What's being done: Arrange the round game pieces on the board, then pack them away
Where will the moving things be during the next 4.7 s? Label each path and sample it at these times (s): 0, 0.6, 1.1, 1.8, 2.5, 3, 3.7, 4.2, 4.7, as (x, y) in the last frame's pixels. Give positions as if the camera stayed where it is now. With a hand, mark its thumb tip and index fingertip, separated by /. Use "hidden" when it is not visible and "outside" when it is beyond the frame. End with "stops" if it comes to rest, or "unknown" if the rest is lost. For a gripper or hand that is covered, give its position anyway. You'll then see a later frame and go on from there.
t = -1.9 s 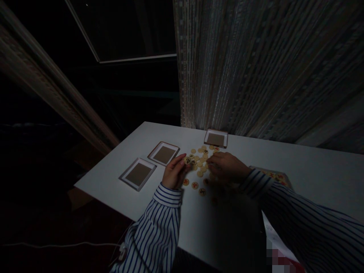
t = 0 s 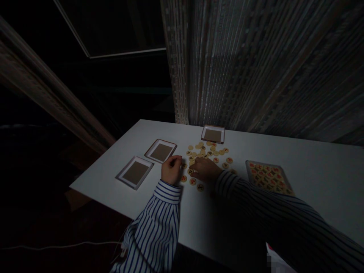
round wooden game piece with red character: hidden hidden hidden (208, 159) (206, 156) (204, 159) (181, 156) (183, 157) hidden
left hand: (181, 158)/(182, 159) (185, 159)/(186, 159) (184, 154)/(187, 150) (186, 157)/(188, 154) (197, 159)/(197, 154) (206, 164)/(204, 158) (182, 158)/(181, 154) (183, 158)/(183, 156) (184, 158)/(186, 159)
right hand: (191, 174)/(191, 171) (206, 165)/(203, 162) (219, 168)/(215, 165) (209, 163)/(211, 164) (207, 157)/(208, 158) (205, 157)/(203, 161) (207, 157)/(206, 159) (212, 163)/(210, 164) (211, 170)/(211, 167)

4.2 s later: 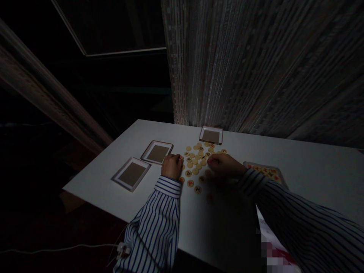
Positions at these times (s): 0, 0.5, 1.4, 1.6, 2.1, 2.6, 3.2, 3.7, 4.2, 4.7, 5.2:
left hand: (181, 159)/(181, 157) (182, 159)/(184, 160) (196, 162)/(197, 155) (203, 168)/(205, 159) (207, 167)/(206, 161) (208, 170)/(206, 171) (207, 173)/(204, 170) (213, 169)/(213, 160) (220, 165)/(219, 160) (217, 169)/(214, 169) (214, 172)/(213, 168)
right hand: (210, 164)/(208, 166) (209, 172)/(209, 169) (207, 169)/(206, 168) (206, 165)/(205, 165) (209, 162)/(207, 165) (222, 172)/(217, 170) (220, 175)/(215, 173) (220, 163)/(218, 164) (223, 160)/(220, 164) (231, 164)/(228, 165) (229, 172)/(225, 172)

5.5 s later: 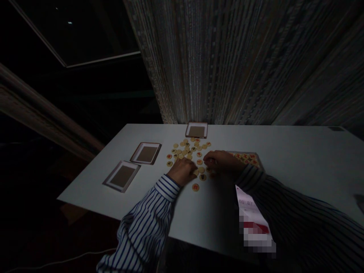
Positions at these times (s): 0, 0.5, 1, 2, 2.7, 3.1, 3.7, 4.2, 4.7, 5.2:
round wooden game piece with red character: (195, 171) (194, 163) (188, 160) (191, 165) (191, 165) (191, 165) (191, 165) (191, 165) (191, 165) hidden
round wooden game piece with black character: hidden hidden hidden hidden hidden (200, 164) (198, 162) (195, 166) (174, 186) (175, 187)
left hand: (196, 177)/(197, 171) (194, 167)/(195, 158) (188, 161)/(191, 155) unknown
right hand: (206, 162)/(204, 163) (209, 161)/(206, 162) (206, 162)/(203, 161) (195, 177)/(194, 176) (200, 171)/(202, 170) (200, 171)/(202, 168) (199, 158)/(202, 162) (196, 162)/(198, 166) (196, 166)/(196, 168) (191, 163)/(190, 163)

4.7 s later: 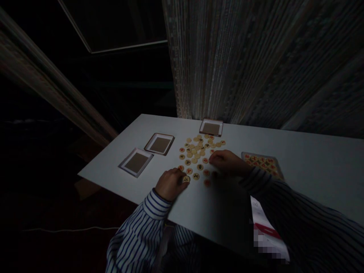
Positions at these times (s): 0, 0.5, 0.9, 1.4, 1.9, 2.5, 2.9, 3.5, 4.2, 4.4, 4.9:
round wooden game piece with dark character: hidden hidden hidden (200, 152) (199, 147) (198, 147) (194, 145) (199, 146) (238, 153) (244, 148) (252, 157)
left hand: (187, 182)/(186, 177) (188, 177)/(186, 172) (188, 148)/(190, 147) (184, 147)/(187, 145) (191, 149)/(192, 145) (198, 151)/(198, 146) (196, 149)/(195, 144) (202, 152)/(199, 143) (243, 160)/(237, 147) (250, 154)/(242, 143) (258, 163)/(250, 153)
right hand: (211, 162)/(210, 164) (204, 158)/(203, 158) (207, 155)/(206, 154) (202, 154)/(202, 154) (200, 149)/(199, 150) (199, 145)/(197, 150) (202, 143)/(201, 147) (228, 148)/(223, 149) (272, 166)/(262, 162) (286, 160)/(274, 159) (313, 164)/(303, 160)

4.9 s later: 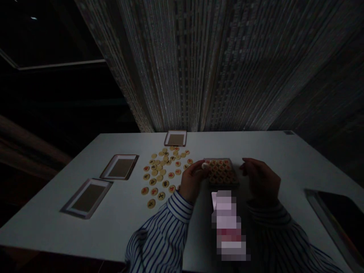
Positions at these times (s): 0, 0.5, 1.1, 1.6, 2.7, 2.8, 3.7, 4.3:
round wooden game piece with dark character: (205, 165) (208, 171) (211, 174) hidden hidden hidden hidden hidden
left hand: (209, 171)/(205, 162) (212, 177)/(207, 168) (211, 175)/(212, 176) (213, 176)/(216, 172) (207, 176)/(208, 173) stops
right hand: (246, 164)/(241, 160) (238, 169)/(233, 166) (232, 172)/(226, 170) (220, 181)/(213, 173) (229, 173)/(226, 169) (230, 174)/(226, 169) (225, 172)/(226, 173) (227, 174)/(225, 174)

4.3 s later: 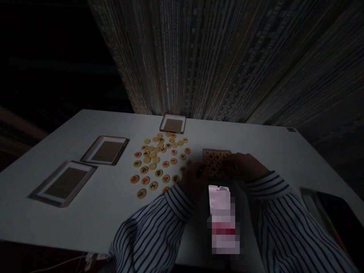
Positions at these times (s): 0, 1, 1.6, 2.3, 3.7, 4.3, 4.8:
left hand: (207, 168)/(208, 167) (208, 169)/(209, 168) (208, 169)/(209, 168) (208, 169)/(209, 169) (208, 175)/(211, 172) stops
right hand: (227, 167)/(224, 166) (226, 166)/(223, 166) (226, 166)/(222, 165) (226, 165)/(224, 164) (236, 169)/(230, 165) stops

